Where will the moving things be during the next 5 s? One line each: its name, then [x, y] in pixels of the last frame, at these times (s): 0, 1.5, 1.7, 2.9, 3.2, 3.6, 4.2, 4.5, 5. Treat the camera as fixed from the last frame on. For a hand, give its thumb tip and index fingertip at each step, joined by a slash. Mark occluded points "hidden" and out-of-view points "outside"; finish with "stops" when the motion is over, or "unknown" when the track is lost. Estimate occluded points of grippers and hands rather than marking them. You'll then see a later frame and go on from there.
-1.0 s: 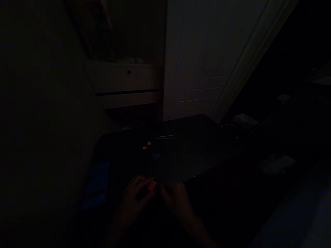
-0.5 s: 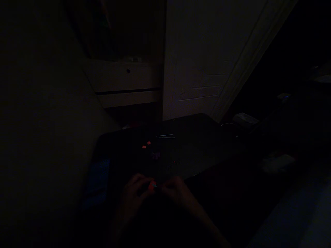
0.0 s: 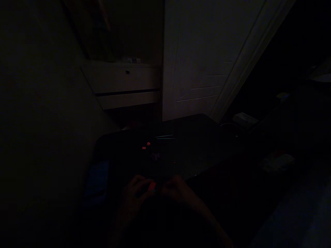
right hand: [160, 191]/[160, 198] [157, 184]/[159, 192] [156, 186]/[158, 194] [157, 181]/[159, 188] [160, 182]/[160, 188] [159, 180]/[160, 188] [159, 187]/[163, 194] [159, 181]/[159, 188] [159, 188]/[161, 194]

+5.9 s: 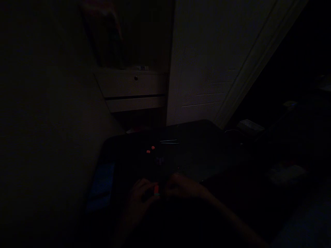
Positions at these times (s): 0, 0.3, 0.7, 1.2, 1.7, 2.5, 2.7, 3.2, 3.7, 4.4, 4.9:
thin metal tool: hidden [163, 187] [163, 193] [163, 192] [163, 192] [164, 192] [165, 186] [166, 186] [169, 187] stops
left hand: [159, 193]/[158, 186] [158, 193]/[159, 186] [159, 193]/[158, 186] [158, 193]/[158, 186] [158, 194]/[158, 187] [158, 191]/[158, 185] [157, 189]/[157, 184] [159, 190]/[159, 188] [158, 191]/[163, 190] [156, 185]/[162, 186] [160, 189]/[161, 185]
right hand: [164, 195]/[166, 201] [164, 189]/[165, 196] [165, 196]/[166, 201] [164, 193]/[165, 199] [162, 194]/[164, 199] [168, 192]/[169, 198] [166, 188]/[167, 196] [167, 186]/[168, 195] [169, 187]/[170, 197] [171, 185]/[170, 194] [171, 184]/[170, 193]

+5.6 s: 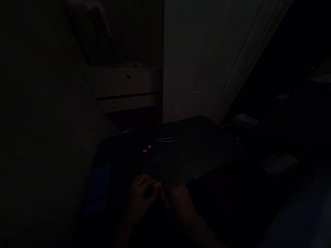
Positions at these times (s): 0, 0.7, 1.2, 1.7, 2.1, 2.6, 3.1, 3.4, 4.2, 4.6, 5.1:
left hand: [155, 187]/[158, 184] [157, 187]/[158, 184] [156, 186]/[158, 184] [157, 187]/[158, 184] [158, 187]/[157, 184] [160, 190]/[158, 186] [161, 189]/[159, 186] [162, 188]/[158, 186] [161, 189]/[158, 185] [161, 189]/[158, 185] [154, 183]/[155, 180]
right hand: [161, 188]/[159, 194] [167, 185]/[165, 191] [162, 189]/[160, 199] [170, 185]/[166, 192] [171, 186]/[166, 198] [170, 193]/[164, 190] [169, 193]/[161, 192] [167, 198]/[158, 197] [169, 191]/[161, 188] [168, 190]/[160, 188] [169, 190]/[161, 182]

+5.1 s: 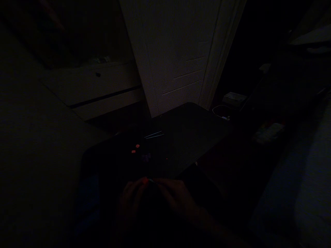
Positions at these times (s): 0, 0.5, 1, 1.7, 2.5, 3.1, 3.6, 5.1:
orange block-shaped part: [145, 181] [147, 184] [147, 187] [145, 188] [146, 188] [145, 188] [144, 184] [147, 185]
left hand: [144, 184]/[146, 180] [146, 187]/[147, 183] [147, 190]/[148, 185] [145, 189]/[147, 185] [146, 190]/[146, 186] [146, 188]/[146, 185] [143, 186]/[144, 181] [149, 189]/[144, 179]
right hand: [158, 188]/[150, 182] [155, 193]/[145, 188] [153, 186]/[150, 188] [153, 187]/[151, 189] [150, 184]/[150, 186] [152, 182]/[150, 184] [152, 178]/[151, 180] [156, 177]/[155, 180]

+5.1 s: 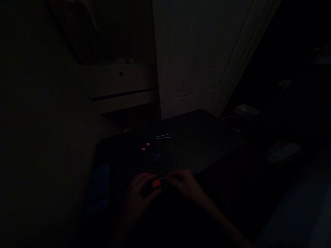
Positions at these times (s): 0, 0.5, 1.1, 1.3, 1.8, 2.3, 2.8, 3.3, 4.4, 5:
orange block-shaped part: [156, 183] [157, 183] [156, 183] [155, 181] [156, 175] [156, 177] [155, 162] [166, 150] stops
thin metal tool: [170, 178] [169, 175] [171, 161] [174, 154] [181, 148] [180, 150] [181, 152] stops
left hand: [158, 187]/[154, 176] [157, 184]/[159, 181] [157, 182]/[158, 180] [155, 180]/[158, 177] [156, 176]/[160, 171] [158, 177]/[159, 175] [156, 161]/[156, 156] [167, 150]/[167, 144] [144, 149]/[147, 154] [148, 163]/[152, 153]
right hand: [166, 177]/[164, 180] [166, 173]/[164, 176] [170, 163]/[166, 160] [176, 156]/[170, 153] [183, 153]/[176, 147] [183, 152]/[176, 148] [182, 153]/[176, 143] [176, 154]/[175, 143] [180, 151]/[179, 143] [149, 178]/[145, 163]

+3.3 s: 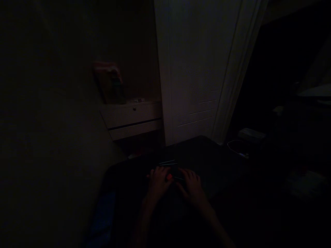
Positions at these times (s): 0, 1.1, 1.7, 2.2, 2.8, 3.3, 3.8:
small purple part: hidden hidden hidden [161, 193] [158, 196] [160, 201] [160, 194]
left hand: [170, 178]/[171, 171] [149, 176]/[152, 181] [152, 190]/[156, 181] [161, 199]/[160, 194] [160, 199]/[157, 195] [159, 201]/[158, 200] [158, 194]/[157, 189]
right hand: [179, 182]/[178, 170] [182, 179]/[182, 170] [153, 207]/[149, 190] [160, 206]/[159, 197] [161, 207]/[157, 197] [161, 208]/[160, 202] [163, 203]/[158, 195]

